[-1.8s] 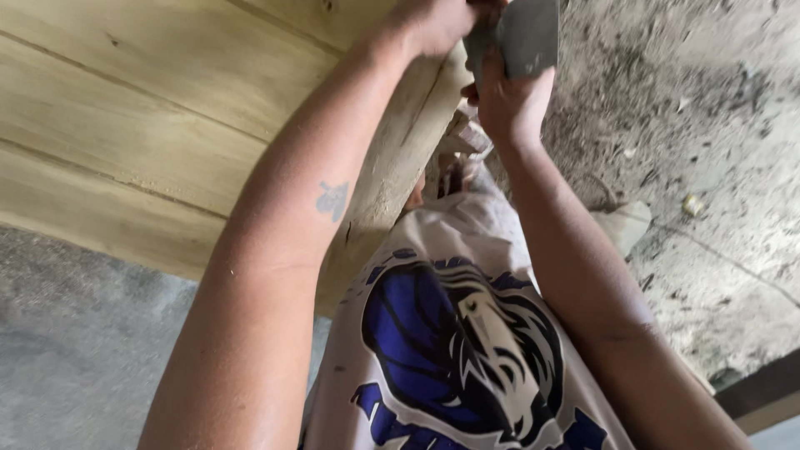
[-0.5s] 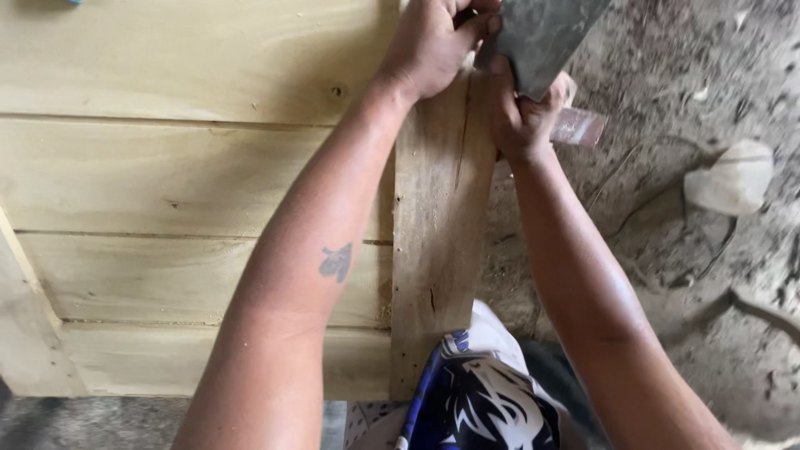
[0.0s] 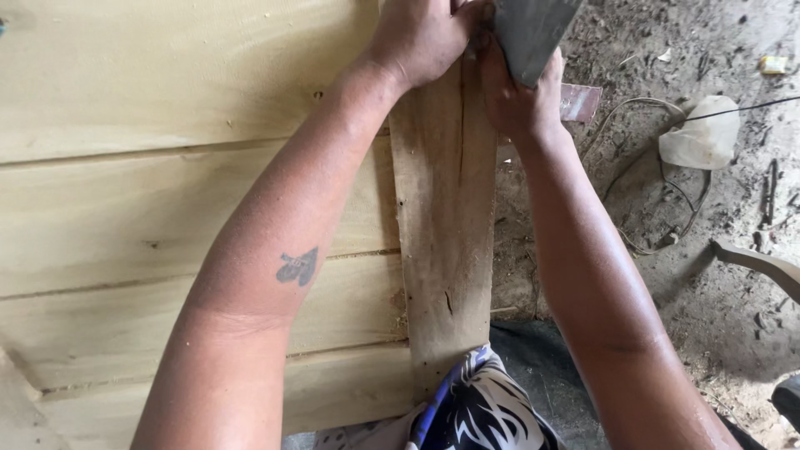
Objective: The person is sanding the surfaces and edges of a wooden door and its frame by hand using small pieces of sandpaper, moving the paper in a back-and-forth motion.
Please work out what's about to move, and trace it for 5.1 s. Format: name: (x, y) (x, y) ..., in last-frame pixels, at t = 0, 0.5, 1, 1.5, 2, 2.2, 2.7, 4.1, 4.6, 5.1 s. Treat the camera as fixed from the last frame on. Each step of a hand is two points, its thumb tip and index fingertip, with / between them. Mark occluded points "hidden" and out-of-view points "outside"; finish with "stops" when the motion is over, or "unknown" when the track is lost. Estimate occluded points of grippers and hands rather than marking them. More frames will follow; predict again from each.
square gray metal scraper: (534, 27) (530, 45) (539, 58) (540, 67) (544, 77) (525, 102) (540, 33) (540, 63) (540, 76) (542, 99)
right hand: (493, 41)/(481, 37) (484, 46)/(477, 42) (482, 62)/(475, 50) (478, 75)/(482, 57) (481, 90)/(474, 80) (474, 114)/(479, 91) (496, 35)/(487, 33) (479, 75)/(479, 63) (476, 97)/(485, 69) (481, 115)/(493, 91)

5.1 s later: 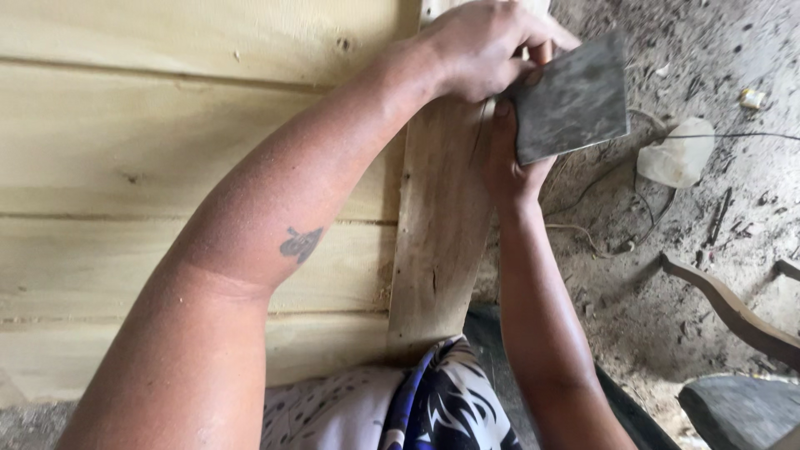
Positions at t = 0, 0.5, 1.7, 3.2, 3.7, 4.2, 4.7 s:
square gray metal scraper: (570, 100) (579, 76) (572, 91) (530, 151) (544, 141) (533, 103) (517, 83)
left hand: (538, 69)/(564, 64) (530, 62)/(539, 48) (510, 61)/(515, 74) (496, 112)/(491, 118) (477, 72)/(466, 84) (457, 91)/(473, 77) (459, 90)/(471, 79)
right hand: (506, 105)/(523, 82) (520, 96)/(520, 84) (508, 99)/(514, 81) (507, 159)/(508, 148) (516, 148)/(516, 149) (518, 105)/(513, 116) (548, 62)/(535, 74)

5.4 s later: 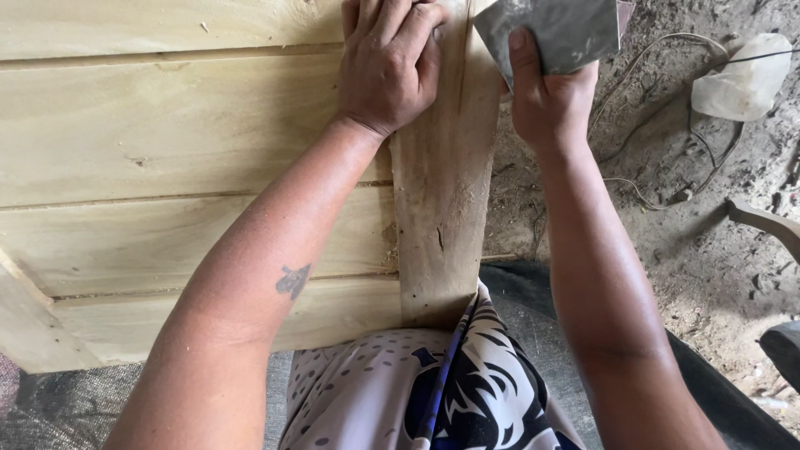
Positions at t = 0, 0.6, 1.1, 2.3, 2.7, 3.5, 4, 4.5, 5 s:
square gray metal scraper: (552, 30) (538, 56) (498, 7) (684, 109) (604, 52) (528, 48) (519, 108) (621, 86) (427, 103)
left hand: (428, 31)/(442, 15) (437, 35)/(441, 16) (438, 25)/(438, 12) (437, 100)/(432, 99) (401, 262)/(399, 265) (433, 160)/(417, 126) (449, 97)/(443, 65) (470, 107)/(465, 104) (495, 138)/(496, 148)
right hand: (523, 40)/(523, 37) (504, 66)/(506, 61) (470, 36)/(487, 62) (664, 111)/(660, 101) (585, 87)/(569, 78) (510, 63)/(505, 60) (495, 120)/(495, 105) (593, 100)/(595, 80) (460, 146)/(440, 114)

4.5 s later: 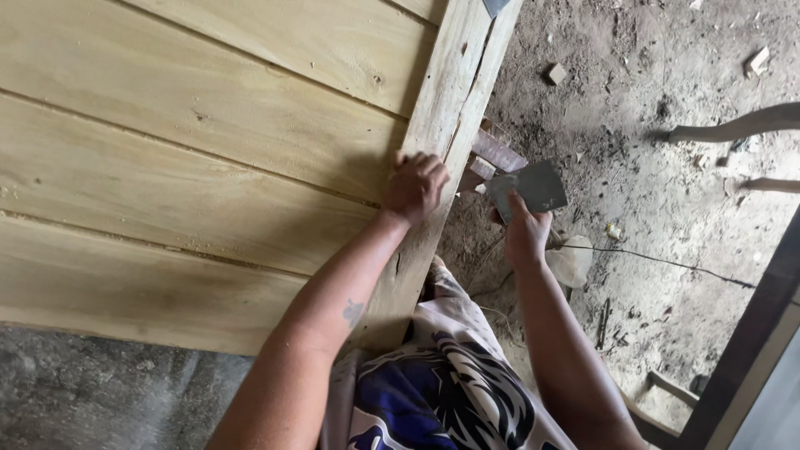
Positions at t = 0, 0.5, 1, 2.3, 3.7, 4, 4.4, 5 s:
square gray metal scraper: (528, 190) (436, 156) (438, 124) (427, 112) (432, 141) (444, 148) (430, 158) (414, 174)
left hand: (448, 176)/(442, 177) (473, 182)/(464, 198) (451, 133)/(444, 141) (438, 125)/(425, 155) (437, 155)/(431, 157) (443, 163)/(441, 157) (433, 173)/(431, 174) (427, 188)/(422, 187)
right hand: (514, 192)/(515, 185) (440, 193)/(437, 168) (495, 126)/(495, 121) (481, 121)/(489, 127) stops

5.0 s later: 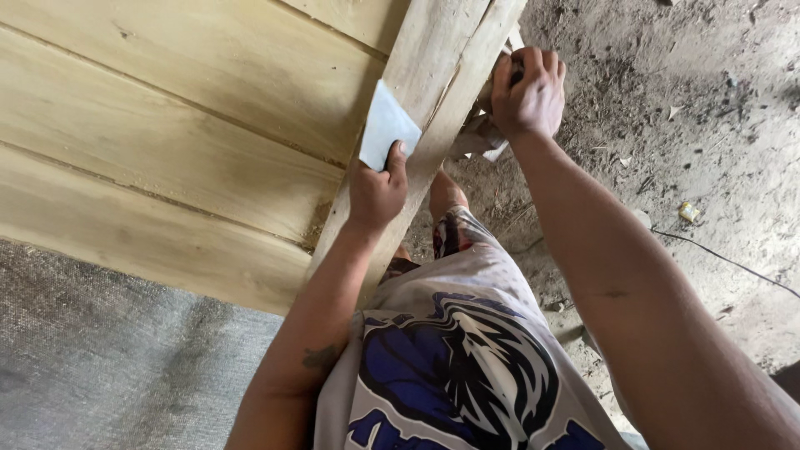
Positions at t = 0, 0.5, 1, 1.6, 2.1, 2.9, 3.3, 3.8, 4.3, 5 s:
square gray metal scraper: (388, 126) (456, 145) (338, 146) (340, 184) (280, 303) (278, 354) (267, 356) (248, 294) (556, 80) (543, 13)
left hand: (400, 148)/(398, 143) (471, 173)/(475, 176) (351, 167)/(361, 179) (351, 203)/(354, 196) (292, 313)/(304, 308) (287, 358)/(294, 348) (274, 360)/(283, 351) (267, 306)/(273, 293) (483, 156)/(497, 125) (494, 6)/outside
right hand: (508, 60)/(518, 63) (509, 58)/(520, 60) (462, 102)/(454, 79) (456, 122)/(442, 100) (446, 104)/(455, 103) (430, 120)/(455, 87) (448, 115)/(454, 107) (420, 280)/(406, 232) (544, 103)/(523, 107) (511, 37)/(492, 42)

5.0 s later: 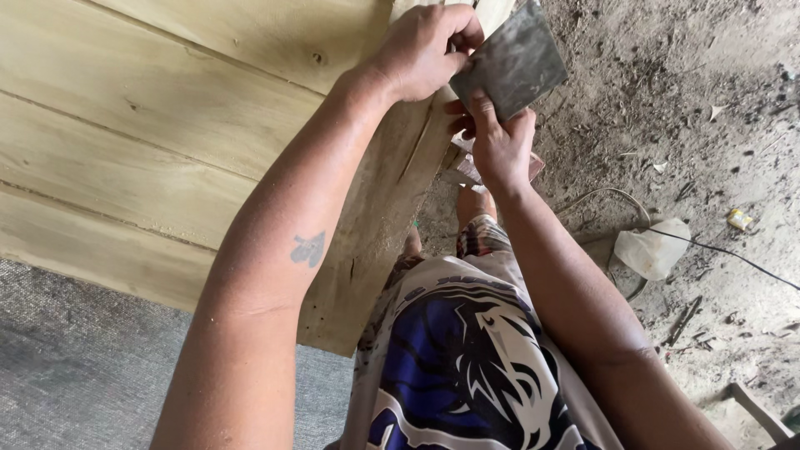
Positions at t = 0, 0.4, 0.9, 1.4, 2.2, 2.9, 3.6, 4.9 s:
square gray metal scraper: (510, 63) (505, 70) (486, 110) (481, 119) (503, 70) (480, 107) (413, 122) (403, 67)
left hand: (464, 55)/(473, 41) (460, 59)/(476, 49) (456, 75)/(468, 82) (441, 95)/(449, 97) (456, 60)/(467, 56) (436, 87)/(450, 92) (430, 135)/(444, 125) (410, 92)/(403, 91)
right hand: (475, 90)/(460, 93) (469, 101)/(466, 98) (448, 123)/(444, 110) (449, 135)/(443, 126) (477, 93)/(474, 88) (454, 130)/(451, 120) (409, 167)/(444, 113) (398, 132)/(437, 87)

